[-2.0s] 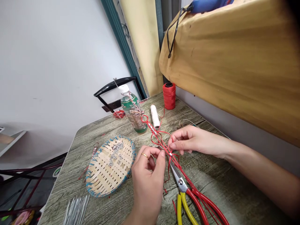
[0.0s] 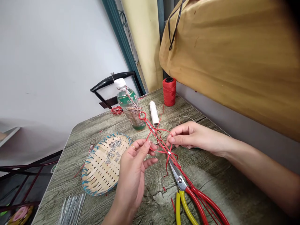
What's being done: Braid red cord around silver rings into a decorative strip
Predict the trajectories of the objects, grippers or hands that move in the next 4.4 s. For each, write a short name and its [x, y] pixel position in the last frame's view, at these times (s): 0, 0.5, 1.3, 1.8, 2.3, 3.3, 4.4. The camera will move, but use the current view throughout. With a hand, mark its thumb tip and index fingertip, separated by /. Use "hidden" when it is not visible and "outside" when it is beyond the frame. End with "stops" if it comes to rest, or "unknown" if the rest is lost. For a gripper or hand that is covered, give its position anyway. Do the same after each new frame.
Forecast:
red cord braid with silver rings: [160, 141] [161, 142] [160, 139] [159, 138] [157, 135] [158, 137] [165, 145]
left hand: [152, 141]/[153, 143] [160, 147]/[161, 147] [144, 149]/[142, 154] [134, 144]/[132, 143] [154, 137]/[154, 139] [159, 138]/[157, 134] [171, 156]/[171, 155]
right hand: [169, 142]/[170, 149] [175, 158]/[174, 158] [172, 135]/[173, 137] [175, 116]/[176, 118] [160, 133]/[160, 138] [162, 141]/[163, 137] [178, 160]/[169, 158]

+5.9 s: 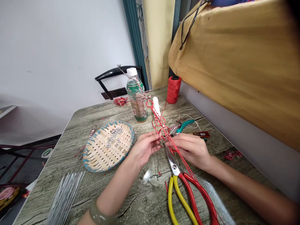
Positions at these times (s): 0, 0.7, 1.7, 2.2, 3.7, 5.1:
left hand: [162, 135]/[161, 135] [160, 143]/[159, 142] [166, 140]/[164, 133] [165, 138]/[168, 135] [164, 135]/[165, 133] [166, 132]/[163, 132]
right hand: [172, 147]/[166, 146] [169, 137]/[166, 139] [169, 138]/[166, 140] [171, 137]/[165, 131] [171, 137]/[173, 128] [174, 128]/[174, 133]

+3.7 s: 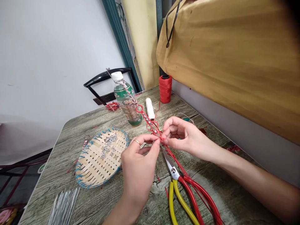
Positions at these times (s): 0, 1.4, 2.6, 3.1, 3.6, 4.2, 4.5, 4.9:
red cord braid with silver rings: [159, 136] [160, 135] [155, 128] [151, 125] [148, 126] [152, 128] stops
left hand: [158, 141]/[158, 138] [160, 137]/[157, 137] [131, 110]/[125, 107] [149, 119]/[149, 117] [146, 120]/[146, 118] [144, 126]/[146, 124] [149, 129]/[150, 125] [150, 131]/[150, 125]
right hand: [164, 142]/[166, 132] [167, 132]/[168, 137] [184, 108]/[177, 106] [154, 129]/[153, 134] [151, 131]/[151, 131] [160, 135]/[167, 138] [161, 137]/[168, 140] [160, 132]/[169, 135]

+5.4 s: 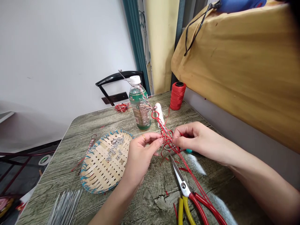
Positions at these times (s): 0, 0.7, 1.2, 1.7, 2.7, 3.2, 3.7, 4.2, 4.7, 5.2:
left hand: [163, 138]/[164, 138] [162, 161]/[168, 164] [154, 146]/[160, 136] [170, 139]/[172, 134] [171, 141]/[169, 137] [171, 141]/[168, 138] [170, 142]/[170, 139] [157, 141]/[157, 134] [172, 145]/[165, 144] [159, 141]/[155, 145]
right hand: [174, 141]/[181, 148] [197, 128]/[191, 122] [196, 122]/[196, 121] [175, 136]/[168, 127] [174, 130]/[168, 126] [173, 131]/[172, 131] [175, 125]/[179, 128] [184, 120]/[189, 122] [180, 146]/[173, 142] [179, 138]/[179, 137]

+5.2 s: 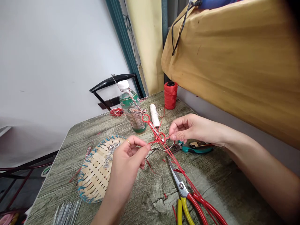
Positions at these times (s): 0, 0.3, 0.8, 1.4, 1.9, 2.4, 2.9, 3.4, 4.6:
left hand: [150, 144]/[147, 149] [152, 146]/[150, 143] [160, 141]/[157, 140] [143, 142]/[142, 144] [148, 137]/[144, 132] [158, 143]/[158, 139] [156, 142]/[158, 141] [158, 140]/[152, 137] [161, 144]/[158, 143]
right hand: [170, 139]/[171, 139] [171, 139]/[173, 141] [164, 138]/[161, 139] [170, 128]/[172, 130] [171, 128]/[167, 128] [165, 138]/[165, 141] [167, 140]/[171, 145] [166, 143]/[168, 146] [166, 137]/[167, 141]

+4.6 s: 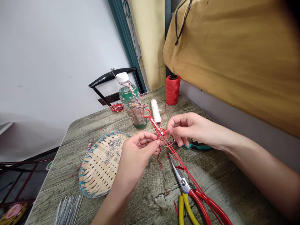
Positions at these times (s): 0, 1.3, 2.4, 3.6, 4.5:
left hand: [163, 140]/[160, 139] [163, 142]/[160, 144] [152, 135]/[155, 131] [154, 133]/[153, 136] [160, 136]/[159, 134]
right hand: [169, 133]/[169, 137] [167, 134]/[168, 137] [172, 123]/[161, 122] [166, 128]/[166, 130] [169, 127]/[166, 128]

